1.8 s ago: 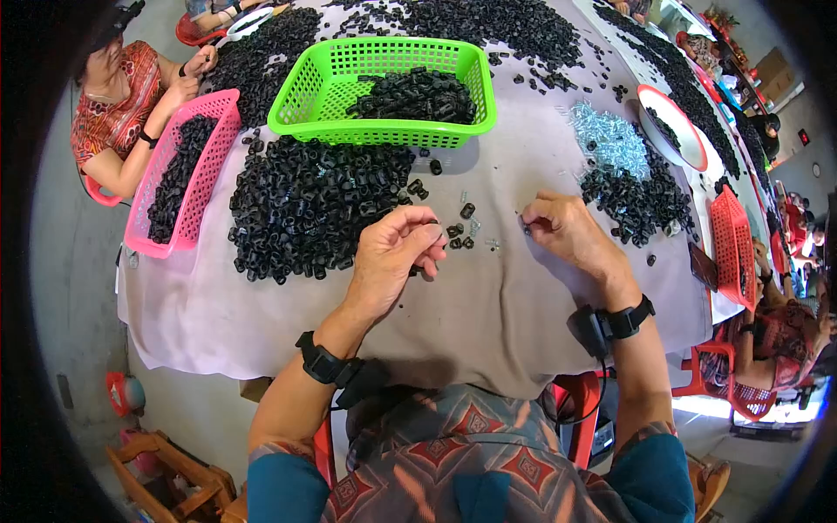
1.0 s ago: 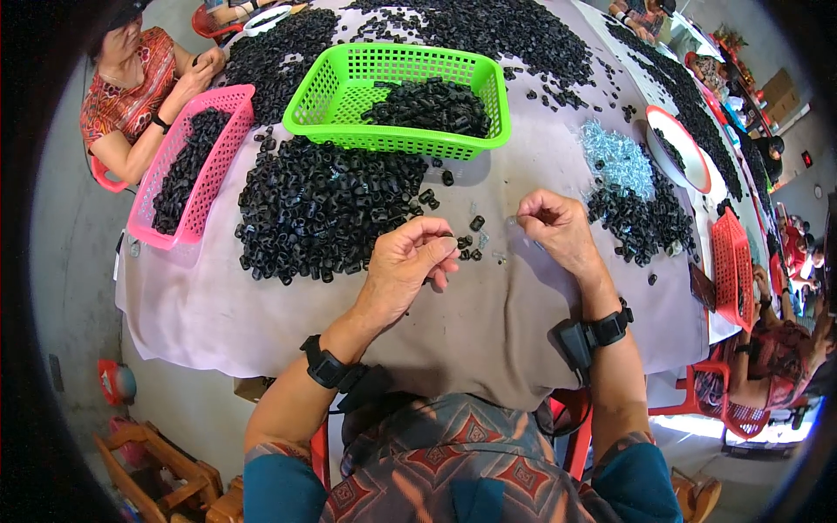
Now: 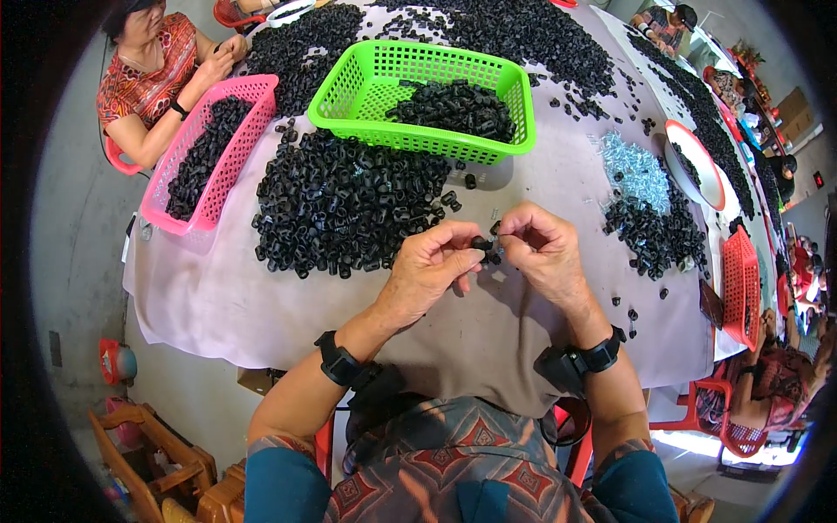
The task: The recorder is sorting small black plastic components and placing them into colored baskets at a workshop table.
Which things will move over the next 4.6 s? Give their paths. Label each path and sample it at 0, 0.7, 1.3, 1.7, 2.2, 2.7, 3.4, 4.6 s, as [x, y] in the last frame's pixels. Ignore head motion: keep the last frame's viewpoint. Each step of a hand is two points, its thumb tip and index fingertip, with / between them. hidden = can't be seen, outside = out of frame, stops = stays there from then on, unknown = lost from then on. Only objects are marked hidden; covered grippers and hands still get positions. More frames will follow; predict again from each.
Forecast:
black plastic buckle piece: [480, 243] [475, 241] [484, 249] [480, 249] [468, 235] [444, 214] [457, 224] [471, 238]
left hand: [475, 255]/[482, 237] [467, 239]/[473, 230] [475, 254]/[484, 243] [477, 254]/[484, 246] [465, 239]/[469, 226] [445, 221]/[446, 208] [458, 231]/[458, 218] [472, 246]/[474, 236]
right hand: [507, 239]/[506, 236] [501, 245]/[501, 242] [499, 246]/[501, 241] [497, 244]/[496, 239] [491, 245]/[481, 233] [525, 221]/[523, 218] [507, 245]/[498, 236] [499, 246]/[497, 237]

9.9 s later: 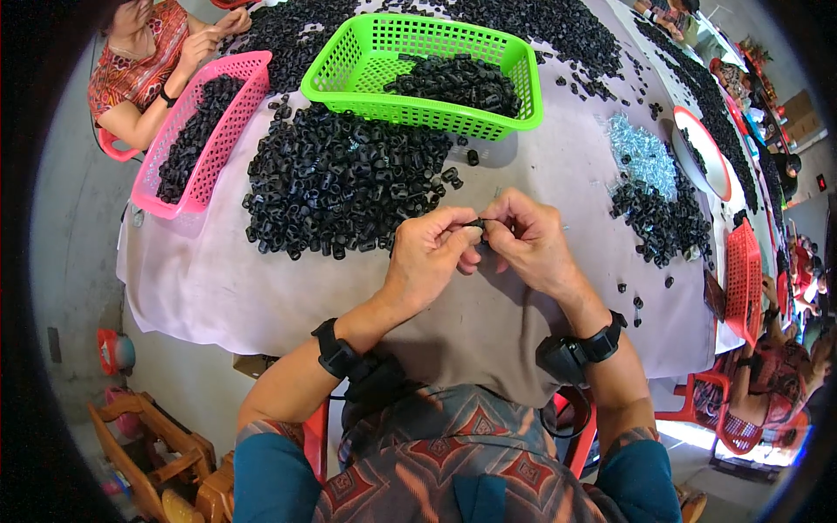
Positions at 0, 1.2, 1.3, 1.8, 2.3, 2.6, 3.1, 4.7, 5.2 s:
black plastic buckle piece: [476, 224] [492, 250] [494, 250] [494, 256] hidden hidden hidden hidden hidden
left hand: [473, 229]/[478, 221] [487, 258]/[501, 241] [485, 258]/[500, 241] [497, 266]/[510, 241] [485, 247]/[492, 210] [501, 275]/[513, 257] [600, 437]/[607, 427] [608, 455]/[611, 447] [599, 463]/[601, 456]
right hand: [492, 222]/[490, 224] [506, 252]/[493, 257] [505, 253]/[487, 261] [499, 252]/[506, 278] [533, 176]/[537, 217] [558, 57]/[568, 102] [144, 39]/[258, 48] unknown

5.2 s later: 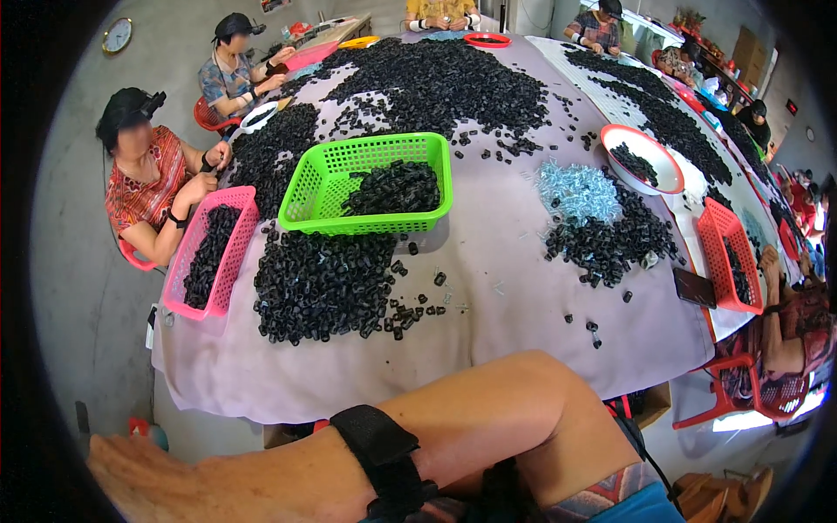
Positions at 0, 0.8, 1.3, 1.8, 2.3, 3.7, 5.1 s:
black plastic buckle piece: [439, 278] [439, 278] [437, 278] [431, 277] [413, 288] [418, 291] [412, 289]
left hand: [572, 477]/[581, 472] [486, 452]/[506, 441] [390, 282]/[393, 281] [407, 285]/[410, 274] [419, 293]/[414, 284] [418, 297]/[424, 294] [413, 293]/[419, 287]

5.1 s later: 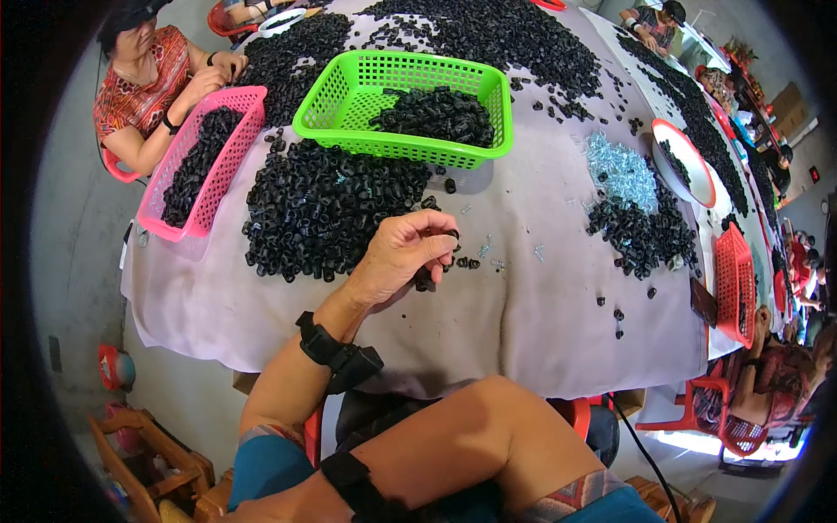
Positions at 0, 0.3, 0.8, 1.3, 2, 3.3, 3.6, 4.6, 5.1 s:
black plastic buckle piece: [452, 235] [455, 236] [455, 234] [456, 234] [451, 222] [438, 240] [436, 240] [434, 237] [432, 233]
left hand: [452, 241]/[459, 234] [454, 239]/[461, 236] [455, 241]/[463, 237] [455, 236]/[462, 230] [444, 227]/[456, 219] [427, 240]/[440, 236] [427, 242]/[439, 235] stops
right hand: outside outside outside outside [342, 451]/[329, 436] [464, 249]/[461, 240] [460, 245]/[462, 236] [481, 211]/[470, 203] [464, 221]/[454, 213]

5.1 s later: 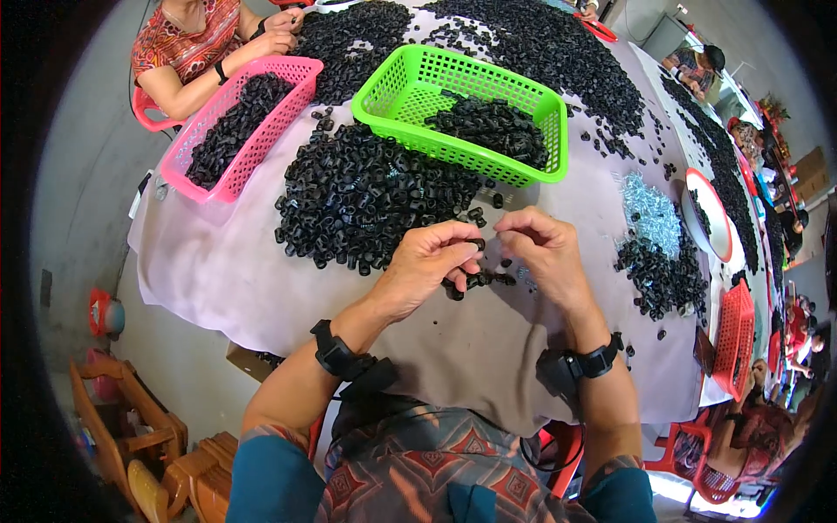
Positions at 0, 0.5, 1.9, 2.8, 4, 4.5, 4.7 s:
small metal spring clip: [496, 235] [485, 240] [482, 241] [479, 244] hidden hidden hidden
right hand: [508, 237]/[501, 228] [496, 241]/[490, 233] [494, 244]/[494, 235] [493, 247]/[489, 236] [517, 261]/[510, 254] [516, 256]/[513, 247] [508, 258]/[506, 251]

